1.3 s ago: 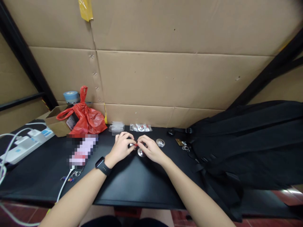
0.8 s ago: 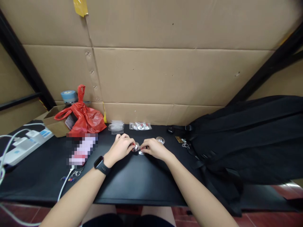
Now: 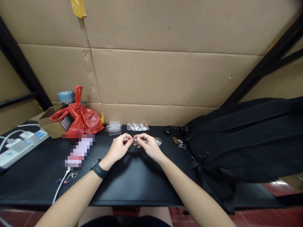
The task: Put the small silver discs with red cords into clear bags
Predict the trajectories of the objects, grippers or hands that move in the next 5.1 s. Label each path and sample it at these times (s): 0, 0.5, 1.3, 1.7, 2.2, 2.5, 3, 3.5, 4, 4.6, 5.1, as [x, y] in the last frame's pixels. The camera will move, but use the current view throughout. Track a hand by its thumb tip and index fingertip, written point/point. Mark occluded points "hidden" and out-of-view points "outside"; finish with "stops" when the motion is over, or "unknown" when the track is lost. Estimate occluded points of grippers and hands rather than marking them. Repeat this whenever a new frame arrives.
small silver disc with red cord: [134, 141] [135, 141] [145, 133] [152, 133] [150, 148] [147, 146] [143, 143] [138, 140] [138, 140] hidden hidden
small silver disc with red cord: [136, 141] [136, 141] [146, 133] [153, 133] [150, 148] [147, 146] [143, 143] [139, 140] [138, 140] hidden hidden
small clear plastic bag: hidden hidden [114, 127] [143, 147] [139, 142] [139, 142] [139, 144] [138, 143] [138, 143] [136, 142] [138, 145]
left hand: [144, 139]/[144, 141] [144, 141]/[144, 143] [124, 133]/[127, 131] [150, 153]/[150, 155] [153, 159]/[156, 151] [152, 160]/[156, 153] [151, 159]/[157, 154] [149, 153]/[150, 149] [146, 145]/[146, 147] [142, 141]/[142, 136] [147, 146]/[145, 144]
right hand: [148, 139]/[147, 140] [147, 142]/[144, 135] [155, 136]/[155, 128] [160, 135]/[159, 126] [161, 155]/[157, 145] [156, 150]/[155, 143] [152, 145]/[152, 139] [152, 147]/[151, 143] [157, 159]/[152, 145] [152, 143]/[153, 147] [150, 151]/[146, 145]

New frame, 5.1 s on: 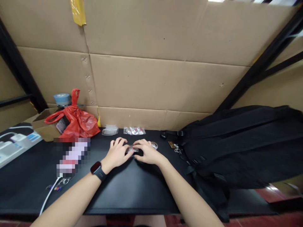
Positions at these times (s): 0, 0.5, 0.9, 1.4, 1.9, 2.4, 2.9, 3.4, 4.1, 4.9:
small silver disc with red cord: hidden hidden [133, 149] [135, 149] [133, 146] [148, 136] [148, 131] stops
small clear plastic bag: [134, 149] [133, 147] [132, 149] [135, 149] [133, 147] [148, 136] [148, 131] stops
small silver disc: hidden hidden hidden hidden hidden hidden [152, 146] [153, 145] [131, 142] [129, 143]
short red cord: hidden hidden hidden hidden hidden hidden hidden [120, 146] [126, 142] [126, 144]
left hand: [143, 151]/[141, 148] [139, 147]/[139, 147] [138, 149]/[138, 146] [139, 151]/[144, 151] [138, 145]/[142, 146] [133, 141]/[136, 143] [128, 144]/[130, 142] [131, 145]/[131, 146] [137, 142]/[138, 142] [139, 143]/[140, 144]
right hand: [145, 156]/[142, 149] [147, 154]/[143, 143] [149, 149]/[148, 141] [143, 155]/[144, 147] [144, 147]/[144, 142] [162, 135]/[161, 135] [161, 137]/[162, 133] [164, 148]/[161, 140] [142, 147]/[141, 137] [138, 150]/[142, 141]

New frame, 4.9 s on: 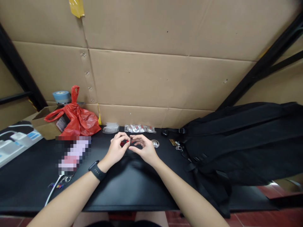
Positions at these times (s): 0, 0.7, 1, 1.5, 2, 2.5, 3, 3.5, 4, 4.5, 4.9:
small silver disc: [131, 141] [133, 147] [137, 156] [137, 156] [137, 156] [137, 156] [137, 156] [137, 156] [137, 156] [136, 157] [134, 145]
small silver disc: [156, 144] [156, 144] [155, 143] [154, 142] [139, 138] [132, 141] [131, 142] [132, 143] [132, 148] [129, 147] [128, 145]
short red cord: [127, 142] [135, 147] [137, 155] [137, 155] [137, 155] [137, 155] [137, 155] [137, 155] [137, 155] [137, 155] [137, 143]
short red cord: hidden hidden hidden [121, 142] [127, 139] [129, 141] [127, 144] [129, 144] [134, 147] [128, 144] [126, 142]
left hand: [140, 141]/[141, 142] [143, 148]/[145, 142] [133, 143]/[134, 142] [134, 142]/[134, 143] [139, 140]/[139, 141] [142, 142]/[141, 140] [139, 143]/[140, 140] [140, 143]/[140, 141] [143, 148]/[144, 144] [139, 143]/[139, 146] [139, 142]/[138, 144]
right hand: [140, 148]/[143, 139] [147, 146]/[147, 148] [151, 147]/[152, 149] [165, 146]/[163, 141] [149, 144]/[148, 134] [142, 148]/[142, 136] [141, 149]/[144, 139] [144, 143]/[142, 145] [146, 143]/[145, 146] [149, 157]/[148, 155] [147, 144]/[147, 145]

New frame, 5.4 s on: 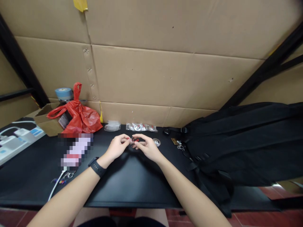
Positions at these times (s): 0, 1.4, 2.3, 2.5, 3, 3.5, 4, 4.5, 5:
small silver disc: [133, 142] [138, 138] [148, 143] [150, 152] [150, 153] [149, 150] [144, 147] [140, 147] [138, 143]
small silver disc: [132, 142] [138, 138] [147, 143] [149, 153] [149, 154] [149, 151] [143, 148] [140, 147] [138, 143]
small clear plastic bag: hidden [108, 128] [141, 154] [141, 152] [141, 146] [140, 146] [140, 146] [139, 146] [137, 143]
short red cord: [136, 141] [142, 138] [149, 142] [151, 151] [151, 152] hidden hidden hidden hidden
left hand: [141, 140]/[142, 141] [115, 128]/[118, 125] [153, 159]/[150, 147] [154, 161]/[150, 145] [149, 159]/[154, 152] [150, 167]/[156, 156] [150, 167]/[157, 157] [149, 164]/[155, 157] [144, 153]/[147, 148]
right hand: [145, 142]/[144, 136] [147, 143]/[148, 134] [156, 152]/[153, 143] [160, 161]/[157, 152] [161, 162]/[159, 152] [159, 161]/[158, 149] [159, 152]/[154, 146] [153, 145]/[148, 142] [150, 147]/[147, 143]

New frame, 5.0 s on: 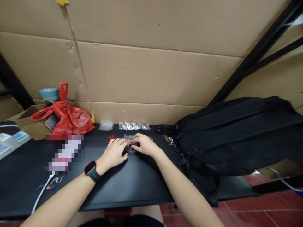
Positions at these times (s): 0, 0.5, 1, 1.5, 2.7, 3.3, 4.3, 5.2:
small silver disc: [131, 143] hidden hidden hidden [131, 144] [132, 144] [130, 136] [142, 126]
small clear plastic bag: [130, 143] [130, 142] [130, 142] [129, 142] [130, 143] [132, 144] [129, 137] [142, 126]
left hand: [137, 152]/[139, 148] [136, 149]/[142, 140] [136, 142]/[137, 143] [137, 148]/[137, 135] [137, 144]/[136, 136] [142, 147]/[142, 141] [136, 139]/[136, 141] [123, 137]/[124, 136]
right hand: [143, 146]/[140, 143] [142, 155]/[138, 142] [145, 144]/[144, 145] [144, 143]/[145, 145] [146, 145]/[147, 143] [150, 142]/[146, 143] [143, 139]/[144, 141] [154, 127]/[158, 124]

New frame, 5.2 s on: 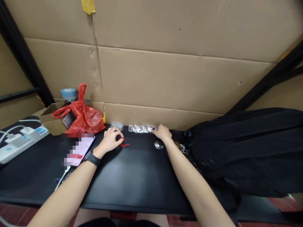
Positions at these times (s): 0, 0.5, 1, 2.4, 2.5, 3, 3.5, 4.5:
small silver disc: [159, 145] [156, 142] [158, 140] [135, 140] [134, 143] [141, 151] stops
small silver disc: hidden hidden hidden [160, 143] [160, 143] [158, 142] [157, 142] [135, 141]
short red cord: [123, 140] [131, 144] [132, 142] [134, 141] [135, 142] [141, 149] [141, 149] hidden
left hand: [133, 138]/[133, 138] [141, 144]/[140, 145] [143, 142]/[142, 144] [142, 138]/[143, 137] [137, 133]/[139, 133] [133, 145]/[134, 146] [138, 140]/[138, 142] [144, 140]/[141, 136]
right hand: [163, 130]/[168, 128] [167, 147]/[166, 140] [167, 144]/[166, 138] [147, 141]/[146, 144] [148, 142]/[148, 145] [157, 147]/[157, 144] [168, 146]/[165, 142] [144, 149]/[146, 139]

